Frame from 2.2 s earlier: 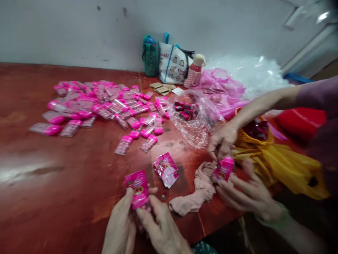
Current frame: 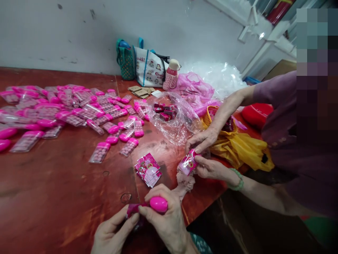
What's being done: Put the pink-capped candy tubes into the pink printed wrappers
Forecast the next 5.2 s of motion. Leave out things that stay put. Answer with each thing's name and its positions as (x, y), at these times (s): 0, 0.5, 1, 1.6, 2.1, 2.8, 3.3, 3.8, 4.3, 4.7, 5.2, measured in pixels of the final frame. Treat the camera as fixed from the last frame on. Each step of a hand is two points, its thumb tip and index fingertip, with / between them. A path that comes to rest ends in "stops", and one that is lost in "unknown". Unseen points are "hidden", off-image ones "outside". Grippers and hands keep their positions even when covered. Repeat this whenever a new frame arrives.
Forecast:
pink printed wrapper: (134, 214) (135, 214) (133, 224) (136, 209) (131, 210) (126, 218) (124, 223) (119, 216) (118, 215) (118, 214) (119, 211)
pink-capped candy tube: (157, 207) (153, 211) (153, 210) (160, 199) (156, 202) (151, 209) (150, 215) (158, 196) (150, 201) (149, 201) (153, 196)
right hand: (140, 209)/(145, 203) (137, 215)/(140, 211) (139, 212)/(141, 209) (146, 198)/(147, 196) (145, 197)/(146, 202) (138, 208)/(137, 204) (134, 217)/(135, 203) (147, 197)/(153, 183) (176, 162)/(175, 167) (186, 160)/(187, 158) (153, 189)/(152, 184)

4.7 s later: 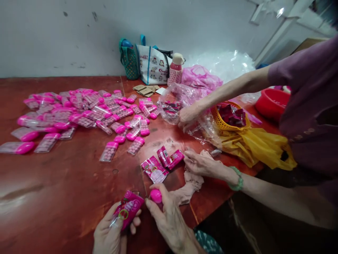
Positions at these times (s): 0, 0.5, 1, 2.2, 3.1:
pink printed wrapper: (127, 211) (128, 208) (132, 214) (135, 218) (132, 224)
pink-capped candy tube: (155, 200) (159, 195) (157, 198) (151, 193) (142, 204)
left hand: (133, 210)/(131, 205) (134, 208)/(132, 203) (133, 213)/(135, 207) (137, 216)/(138, 205) (134, 227)/(139, 210)
right hand: (193, 158)/(193, 157) (159, 188)/(159, 183) (157, 190)/(153, 189) (146, 190)/(155, 182) (146, 197)/(152, 185)

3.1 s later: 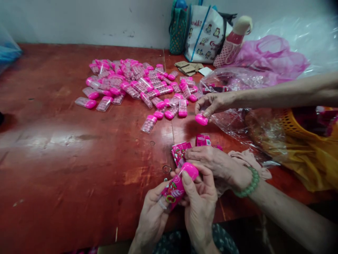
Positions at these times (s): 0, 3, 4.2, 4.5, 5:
pink printed wrapper: (173, 193) (180, 177) (174, 177) (171, 176) (168, 169)
pink-capped candy tube: (183, 180) (181, 174) (177, 176) (174, 175) (173, 169)
right hand: (187, 175)/(193, 166) (193, 164)/(189, 159) (183, 173)/(178, 168) (183, 174)/(181, 166) (187, 172)/(186, 161)

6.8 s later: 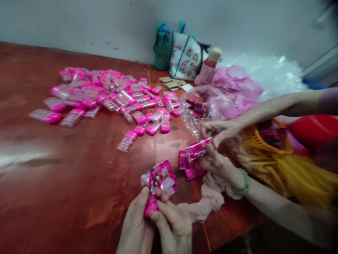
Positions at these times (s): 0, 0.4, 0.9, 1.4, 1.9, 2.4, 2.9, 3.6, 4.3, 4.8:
pink printed wrapper: (149, 193) (150, 193) (144, 190) (168, 207) (154, 212) (150, 215) (149, 215) (157, 215) (162, 211) (157, 211)
pink-capped candy tube: (151, 199) (151, 199) (145, 195) (161, 204) (152, 206) (148, 208) (146, 207) (154, 208) (163, 207) (157, 206)
left hand: (152, 186)/(160, 191) (153, 190)/(156, 190) (148, 189)/(150, 186) (162, 210)/(159, 197) (145, 204)/(146, 195) (149, 206)/(145, 197) (149, 204)/(148, 196) (156, 205)/(150, 197) (164, 213)/(157, 195) (154, 205)/(159, 199)
right hand: (154, 210)/(149, 198) (148, 212)/(151, 207) (154, 208)/(152, 211) (166, 201)/(164, 198) (162, 200)/(153, 201) (161, 202)/(155, 208) (155, 209)/(146, 206) (164, 200)/(156, 202) (171, 194)/(165, 187) (164, 203)/(156, 196)

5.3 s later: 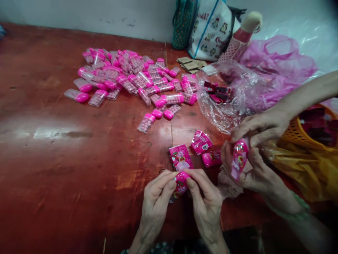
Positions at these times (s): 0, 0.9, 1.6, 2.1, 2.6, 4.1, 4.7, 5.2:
pink printed wrapper: (179, 187) (174, 191) (176, 197) (177, 195) (180, 198) (178, 197) (181, 184) (188, 189)
pink-capped candy tube: (180, 184) (175, 187) (177, 192) (178, 190) (180, 194) (178, 193) (178, 181) (185, 187)
left hand: (175, 183)/(183, 175) (172, 176)/(173, 169) (177, 178)/(177, 171) (179, 179)/(177, 171) (182, 182)/(180, 177) (182, 182)/(178, 176) (174, 181)/(169, 176) (181, 182)/(183, 179)
right hand: (188, 181)/(180, 173) (184, 179)/(183, 180) (189, 180)/(182, 175) (189, 181)/(178, 176) (239, 142)/(213, 145) (193, 185)/(186, 191) (181, 190)/(176, 178) (185, 195)/(183, 179)

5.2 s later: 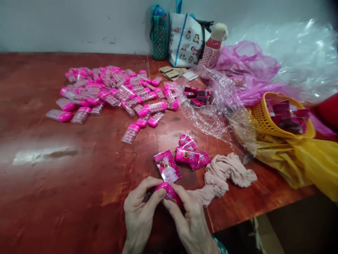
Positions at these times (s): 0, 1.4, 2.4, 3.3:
pink printed wrapper: (170, 195) (165, 218) (166, 191) (168, 190)
pink-capped candy tube: (167, 193) (165, 213) (166, 189) (166, 188)
left hand: (164, 189)/(164, 185) (163, 195)/(167, 191) (156, 193)/(162, 186) (146, 189)/(147, 195)
right hand: (169, 201)/(165, 185) (177, 194)/(170, 204) (173, 193)/(168, 185) (173, 194)/(169, 184)

